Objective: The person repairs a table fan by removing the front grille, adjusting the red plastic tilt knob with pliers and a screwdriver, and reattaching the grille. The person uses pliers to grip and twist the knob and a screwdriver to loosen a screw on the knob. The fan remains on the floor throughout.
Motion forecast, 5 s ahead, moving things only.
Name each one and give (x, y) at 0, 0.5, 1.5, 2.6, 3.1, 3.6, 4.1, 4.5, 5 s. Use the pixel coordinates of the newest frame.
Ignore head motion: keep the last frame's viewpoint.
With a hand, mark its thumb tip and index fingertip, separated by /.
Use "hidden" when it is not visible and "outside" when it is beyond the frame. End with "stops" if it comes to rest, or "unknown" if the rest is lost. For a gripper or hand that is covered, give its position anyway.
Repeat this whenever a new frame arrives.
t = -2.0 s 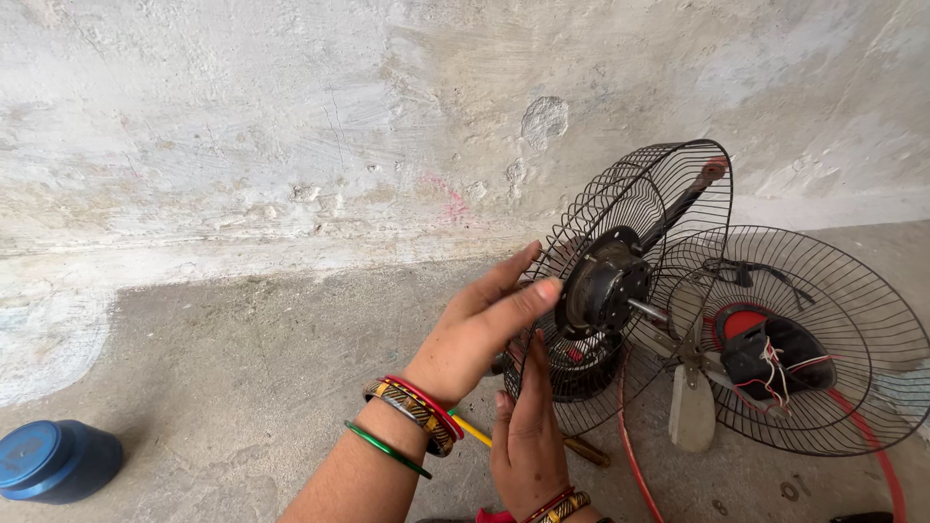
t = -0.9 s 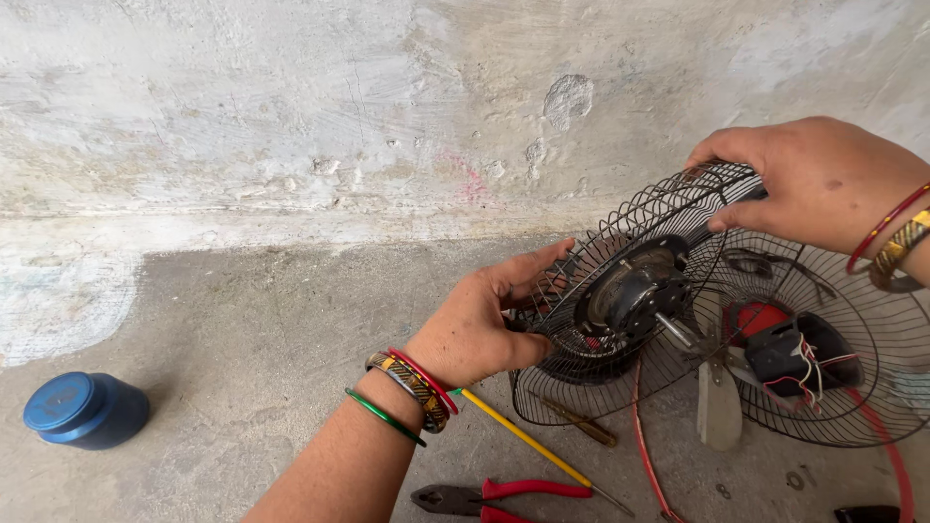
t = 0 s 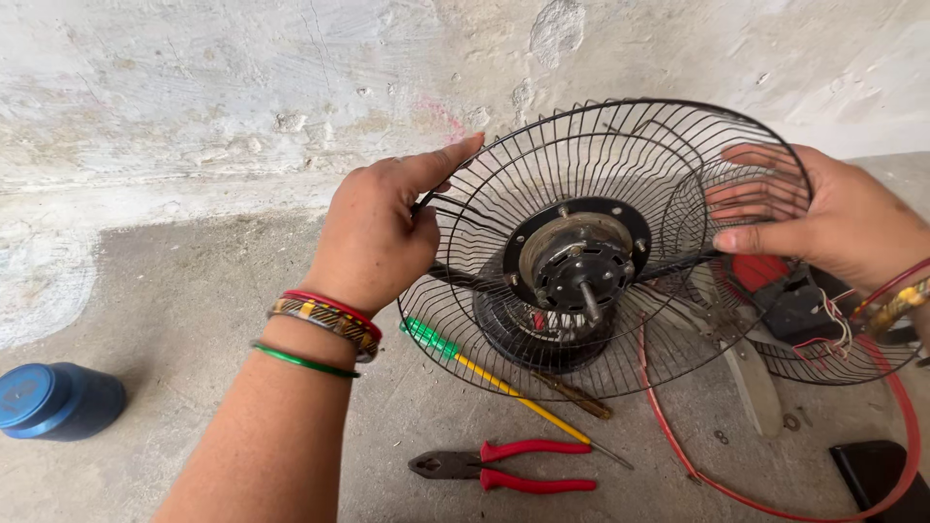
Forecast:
black table fan with rear wire grille: (577, 269) (560, 259) (594, 202) (574, 188) (579, 190) (577, 201) (586, 211) (582, 206) (586, 200)
left hand: (419, 213)/(477, 140) (457, 219)/(444, 113) (452, 128)/(460, 105) (486, 139)/(484, 107) (411, 115)/(427, 112) (318, 152)/(388, 137) (357, 195)/(395, 143) (367, 198)/(413, 161) (365, 202)/(380, 152)
right hand: (725, 230)/(728, 152) (677, 319)/(687, 292) (644, 303)/(667, 285) unknown

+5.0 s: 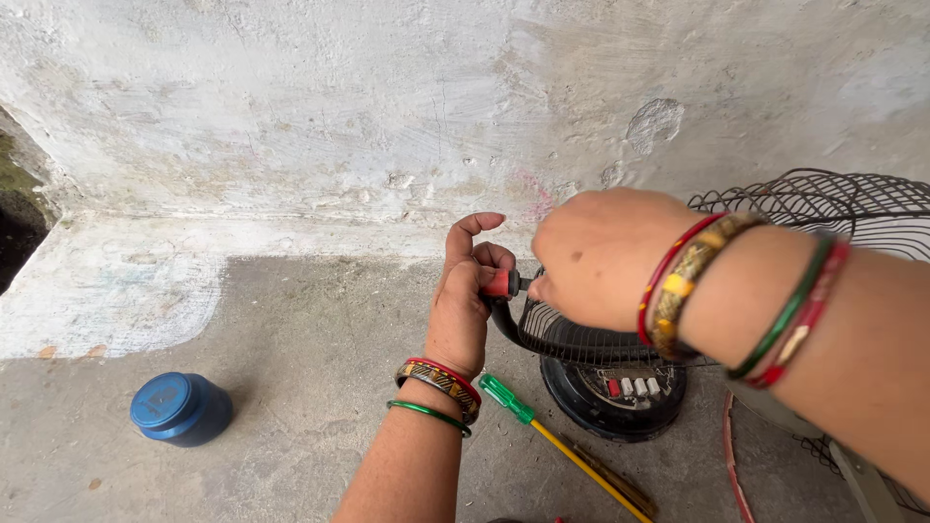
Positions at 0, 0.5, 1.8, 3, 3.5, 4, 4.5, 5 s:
black table fan with rear wire grille: (697, 298) (706, 261) (735, 282) (709, 290) stops
small brown tester screwdriver: (613, 478) (613, 478) (613, 478) (613, 478) (613, 478) (613, 478) (613, 478) (604, 455)
left hand: (483, 271)/(498, 227) (473, 244)/(522, 246) (521, 266)/(567, 276) (554, 253)/(588, 267) (538, 265)/(569, 275) (538, 256)/(578, 268) (538, 261)/(579, 272) (537, 253)/(578, 269)
right hand: (563, 277)/(602, 271) (525, 321)/(569, 299) (567, 355)/(581, 316) (634, 490)/(608, 454) outside/(620, 516) outside (649, 517)/(652, 483) (623, 474)/(618, 453)

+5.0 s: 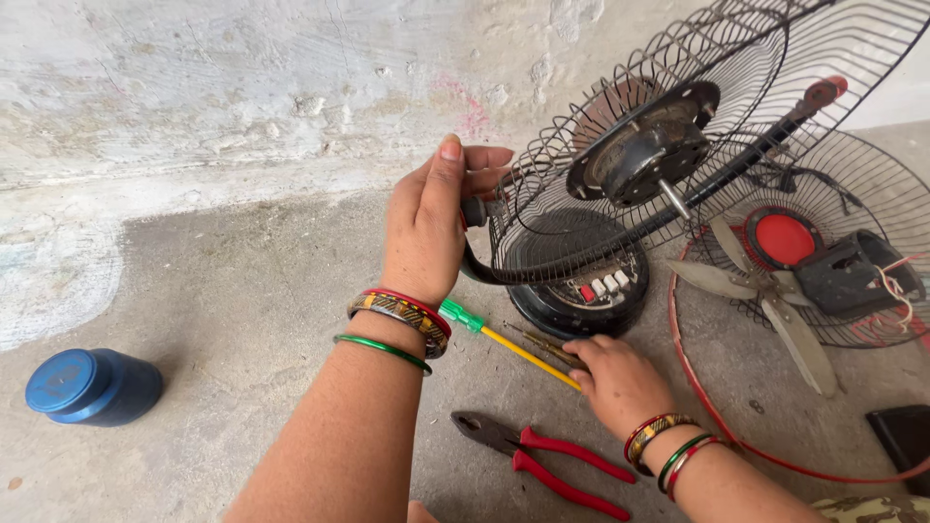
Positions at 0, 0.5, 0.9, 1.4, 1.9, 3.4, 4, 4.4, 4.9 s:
black table fan with rear wire grille: (644, 157) (642, 132) (644, 135) (644, 135) (651, 120) (645, 160) (655, 157) stops
small brown tester screwdriver: (555, 350) (588, 362) (501, 275) (309, 79) (393, 152) (566, 416) (569, 425) stops
left hand: (448, 142)/(501, 159) (337, 87)/(483, 99) (441, 154)/(442, 190) (373, 107)/(385, 135) (465, 156)/(454, 208) (470, 93)/(470, 100) (490, 115)/(504, 167) (483, 117)/(500, 166) (477, 121)/(498, 167)
right hand: (578, 368)/(572, 349) (607, 383)/(586, 368) (526, 311)/(493, 286) (581, 245)/(638, 172) (570, 103)/(679, 103) (590, 429)/(588, 410) (646, 377)/(646, 367) (597, 406)/(595, 383) (546, 473)/(550, 442)

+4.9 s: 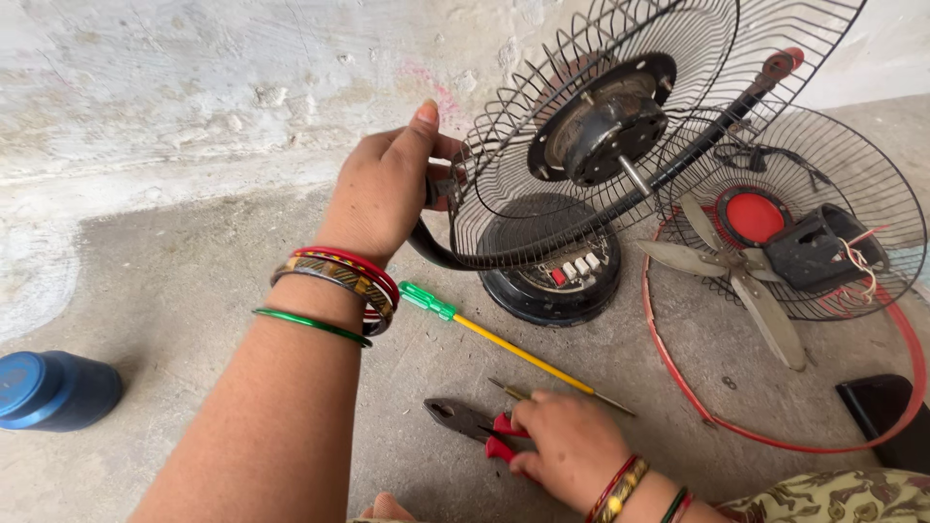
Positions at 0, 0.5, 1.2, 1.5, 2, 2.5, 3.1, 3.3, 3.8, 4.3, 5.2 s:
red-handled pliers: (501, 436) (508, 437) (495, 341) (491, 318) (489, 310) (482, 314) (481, 315) (479, 314) (480, 314) (499, 314) (500, 303)
left hand: (427, 106)/(456, 154) (421, 101)/(465, 149) (431, 113)/(482, 151) (428, 121)/(473, 159) (425, 115)/(471, 153) (426, 120)/(469, 156) (430, 120)/(476, 151) (429, 122)/(474, 154) (431, 123)/(479, 161) (421, 120)/(470, 153) (339, 122)/(429, 133)
right hand: (524, 462)/(528, 431) (540, 458)/(536, 445) (533, 420)/(514, 374) (599, 355)/(507, 350) (549, 305)/(482, 354) (575, 291)/(474, 340) (583, 293)/(468, 341) (558, 295)/(455, 345) (544, 315)/(474, 347) (515, 336)/(501, 304) (532, 337)/(527, 249)

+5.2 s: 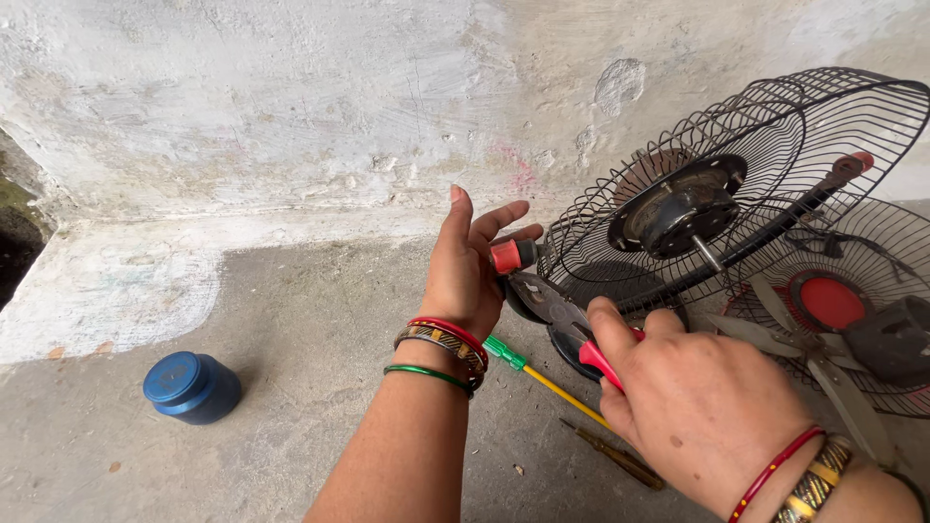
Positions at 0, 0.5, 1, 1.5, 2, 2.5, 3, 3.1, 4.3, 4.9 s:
red-handled pliers: (596, 349) (587, 425) (615, 415) (586, 383) (593, 360) (591, 353) (587, 352) (589, 354) stops
left hand: (468, 196)/(530, 207) (513, 280)/(539, 244) (490, 169)/(537, 195) (532, 205)/(555, 220) (530, 211)/(561, 226) (528, 218)/(558, 231) (528, 219)/(560, 230) (531, 218)/(563, 231) (531, 226)/(565, 230) (527, 232)/(560, 235)
right hand: (609, 386)/(608, 310) (599, 428)/(615, 440) (641, 430)/(585, 427) (667, 380)/(567, 397) (671, 351)/(575, 369) (670, 342)/(590, 364) (675, 347)/(587, 378) (674, 356)/(586, 383) (642, 364)/(581, 398) (646, 354)/(559, 385)

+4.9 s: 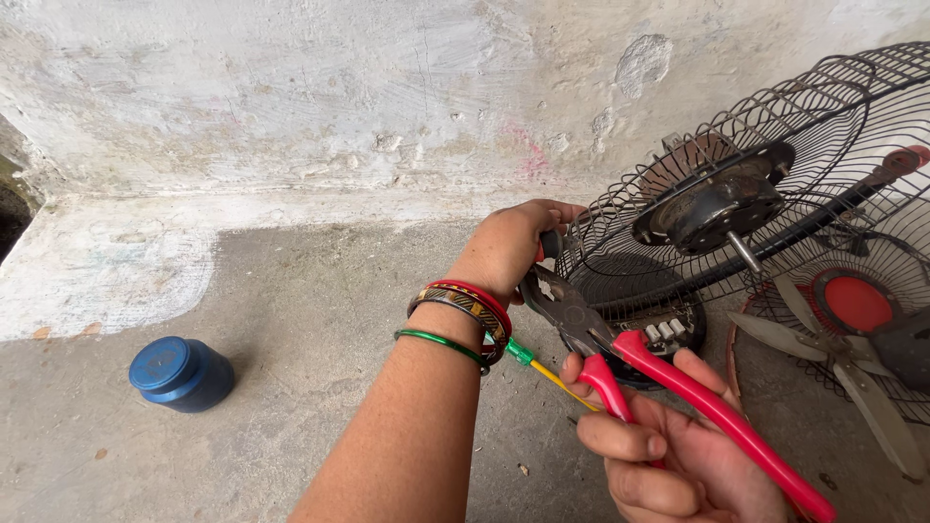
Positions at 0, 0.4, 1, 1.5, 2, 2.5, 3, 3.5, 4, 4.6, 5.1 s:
red-handled pliers: (615, 360) (607, 359) (614, 360) (623, 345) (613, 458) (667, 417) (650, 426) (616, 379) (629, 458) (673, 413) (633, 414)
left hand: (543, 217)/(579, 221) (545, 203)/(581, 213) (534, 183)/(575, 207) (536, 186)/(577, 212) (576, 201)/(600, 232) (563, 201)/(583, 228) (564, 205)/(584, 233) (572, 214)/(590, 239) (577, 210)/(581, 240) (583, 215)/(581, 250) (577, 218)/(576, 252)
right hand: (678, 357)/(578, 388) (660, 363)/(582, 395) (622, 392)/(613, 339) (648, 398)/(637, 318) (633, 471)/(618, 446) (692, 481)/(669, 443) (741, 400)/(662, 455) (715, 344)/(620, 394) (673, 493)/(625, 494) (695, 486)/(670, 455) (754, 412)/(682, 463)

